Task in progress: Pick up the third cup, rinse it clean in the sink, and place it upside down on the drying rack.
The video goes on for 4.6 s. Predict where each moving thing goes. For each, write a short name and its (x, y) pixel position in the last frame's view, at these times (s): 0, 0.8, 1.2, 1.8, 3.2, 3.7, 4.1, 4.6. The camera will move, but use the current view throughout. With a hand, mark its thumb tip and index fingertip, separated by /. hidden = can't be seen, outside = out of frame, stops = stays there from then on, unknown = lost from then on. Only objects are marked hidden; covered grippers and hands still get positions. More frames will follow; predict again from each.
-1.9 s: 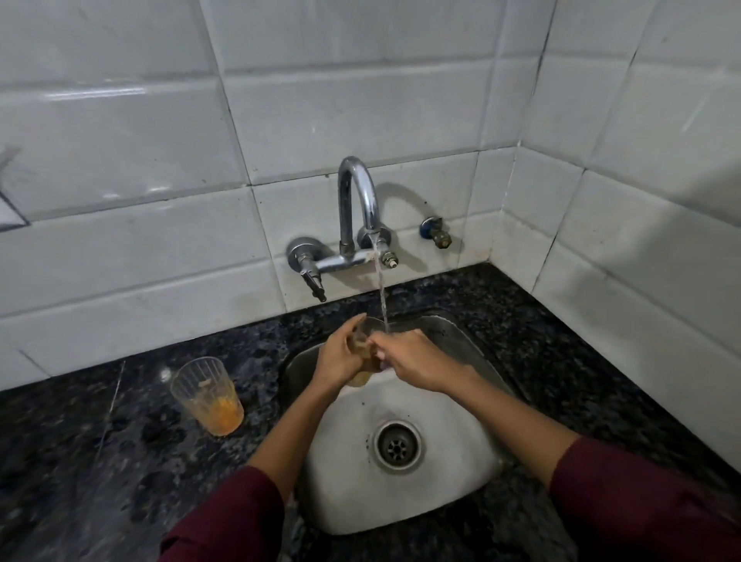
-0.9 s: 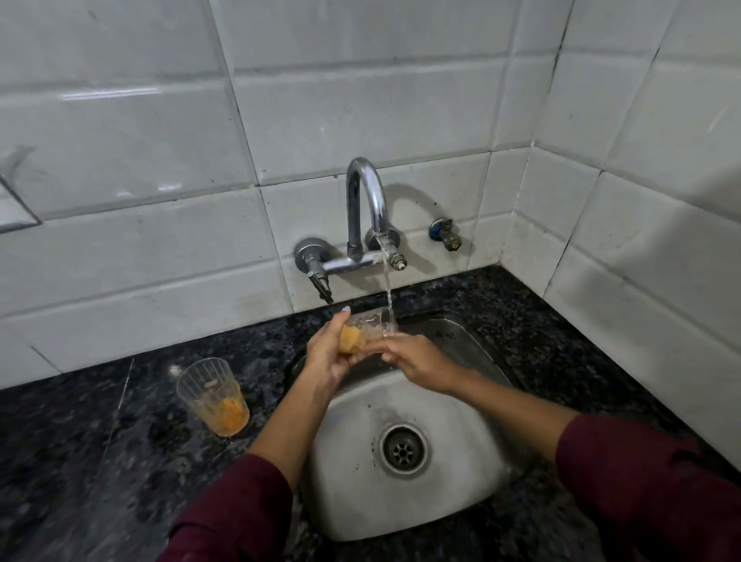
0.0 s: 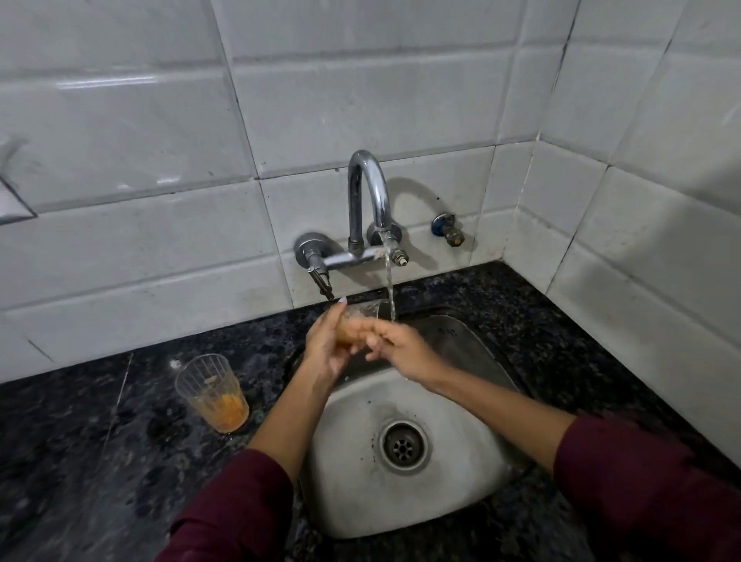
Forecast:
small clear drinking glass: (362, 323) (370, 322) (370, 334) (369, 394) (383, 341) (382, 337) stops
left hand: (352, 300)/(352, 308) (356, 304)/(365, 313) (352, 314)/(363, 326) (372, 363)/(399, 388) (404, 357)/(403, 337) (398, 346)/(405, 329) (401, 355)/(370, 307) (401, 358)/(387, 324)
right hand: (366, 337)/(351, 325) (372, 347)/(350, 328) (395, 349)/(370, 341) (390, 370)/(380, 373) (402, 312)/(392, 325) (405, 308)/(393, 319) (391, 304)/(381, 320) (394, 310)/(383, 325)

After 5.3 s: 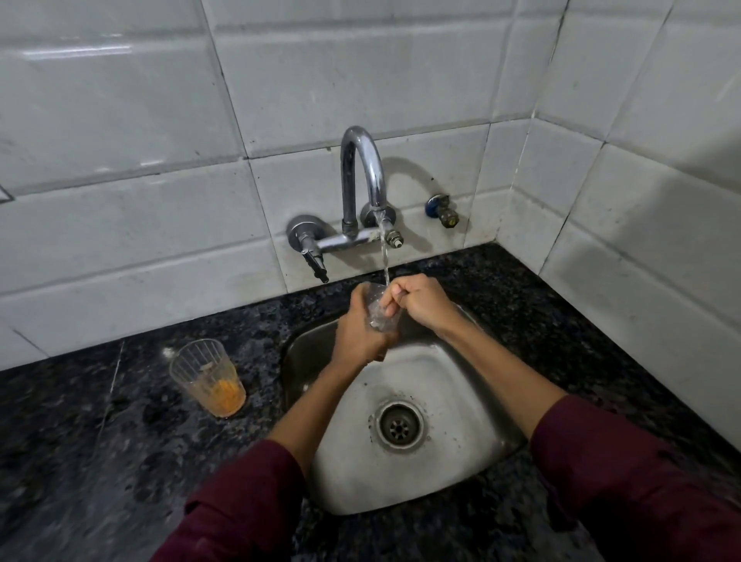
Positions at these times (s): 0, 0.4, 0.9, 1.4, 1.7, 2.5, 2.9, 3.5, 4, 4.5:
small clear drinking glass: (381, 311) (385, 357) (387, 328) (392, 323) (383, 333) (400, 316) (401, 326) (392, 326) (257, 304) outside
left hand: (398, 331)/(368, 282) (394, 324)/(402, 351) (380, 312)/(377, 305) (385, 309)/(384, 302) (388, 331)/(378, 268) (323, 263)/(299, 249) (326, 300)/(317, 287) (411, 360)/(388, 323) (258, 336)/(244, 314) outside
right hand: (394, 288)/(382, 305) (396, 318)/(383, 313) (388, 365)/(385, 291) (388, 341)/(376, 299) (372, 367)/(364, 323) (411, 347)/(403, 298) (420, 339)/(403, 306) (383, 341)/(396, 288) (234, 313)/(249, 282) outside

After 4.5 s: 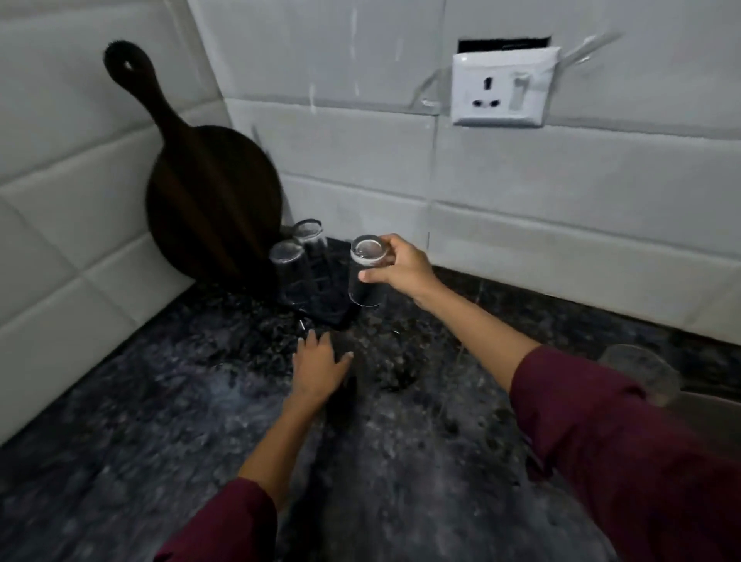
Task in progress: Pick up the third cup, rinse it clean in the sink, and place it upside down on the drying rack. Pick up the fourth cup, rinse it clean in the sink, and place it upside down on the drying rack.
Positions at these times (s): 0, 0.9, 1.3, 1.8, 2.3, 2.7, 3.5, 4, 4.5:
small clear drinking glass: (368, 270) (324, 286) (324, 286) (324, 286) hidden hidden hidden hidden hidden
tall ribbed clear glass: (636, 379) (636, 379) (625, 389) outside outside outside outside outside outside
left hand: (351, 353)/(327, 338) (440, 362)/(431, 327) (631, 435)/(583, 351) outside outside outside outside outside outside
right hand: (357, 279)/(371, 249) (392, 294)/(405, 263) outside outside outside outside outside outside outside

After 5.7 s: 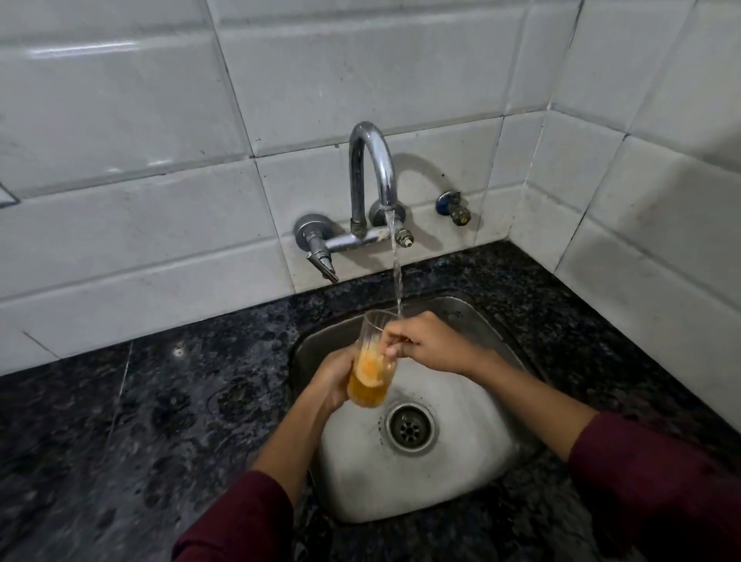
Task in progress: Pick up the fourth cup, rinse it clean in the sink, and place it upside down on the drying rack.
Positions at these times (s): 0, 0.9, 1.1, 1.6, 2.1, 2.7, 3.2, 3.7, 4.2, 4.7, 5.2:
tall ribbed clear glass: (374, 358) (384, 398) (385, 369) (392, 347) (390, 347) (391, 346) (389, 346) (384, 348) (388, 349) (389, 385) (400, 381)
left hand: (369, 346)/(381, 350) (385, 355)/(409, 374) (406, 379)/(405, 356) (419, 363)/(393, 318) (416, 358)/(388, 327) (415, 363)/(388, 319) (411, 363)/(401, 323) (401, 356)/(406, 328) (412, 355)/(400, 317) (416, 364)/(406, 350) (404, 345)/(416, 358)
right hand: (386, 349)/(383, 350) (401, 360)/(395, 370) (398, 336)/(397, 347) (399, 315)/(392, 333) (399, 317)/(388, 335) (403, 311)/(391, 329) (410, 308)/(398, 323) (408, 310)/(397, 321) (405, 312)/(395, 323) (396, 338)/(385, 337) (417, 343)/(405, 332)

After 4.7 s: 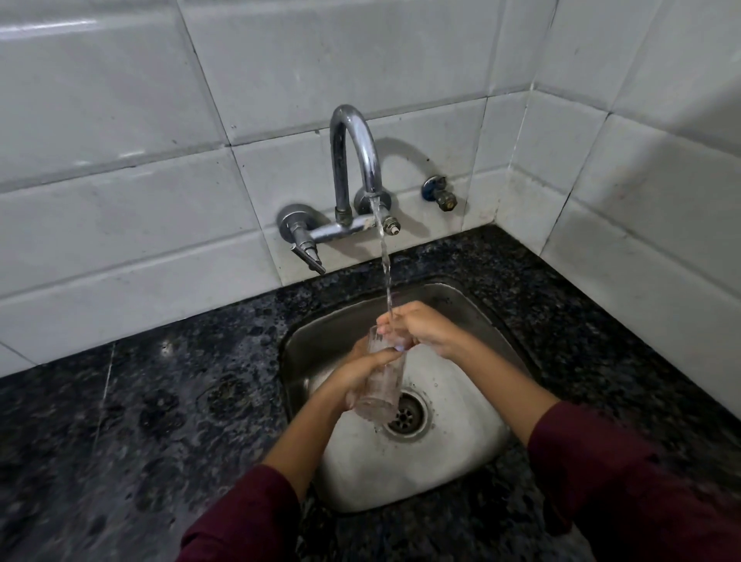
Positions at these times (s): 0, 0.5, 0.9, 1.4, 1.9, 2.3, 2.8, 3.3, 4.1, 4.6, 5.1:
tall ribbed clear glass: (381, 374) (392, 370) (396, 329) (386, 320) (399, 317) (407, 328) (416, 350) (388, 325) (15, 371) outside outside
left hand: (408, 352)/(397, 339) (395, 334)/(407, 347) (405, 338)/(396, 306) (359, 341)/(357, 299) (327, 257)/(298, 258) (319, 285)/(300, 261) (384, 356)/(390, 316) (413, 359)/(381, 330) (47, 476)/(31, 465) outside outside
right hand: (386, 327)/(376, 327) (408, 332)/(395, 321) (381, 379)/(396, 320) (377, 350)/(385, 305) (395, 348)/(403, 291) (417, 355)/(401, 300) (441, 365)/(415, 311) (372, 320)/(382, 260) outside outside outside

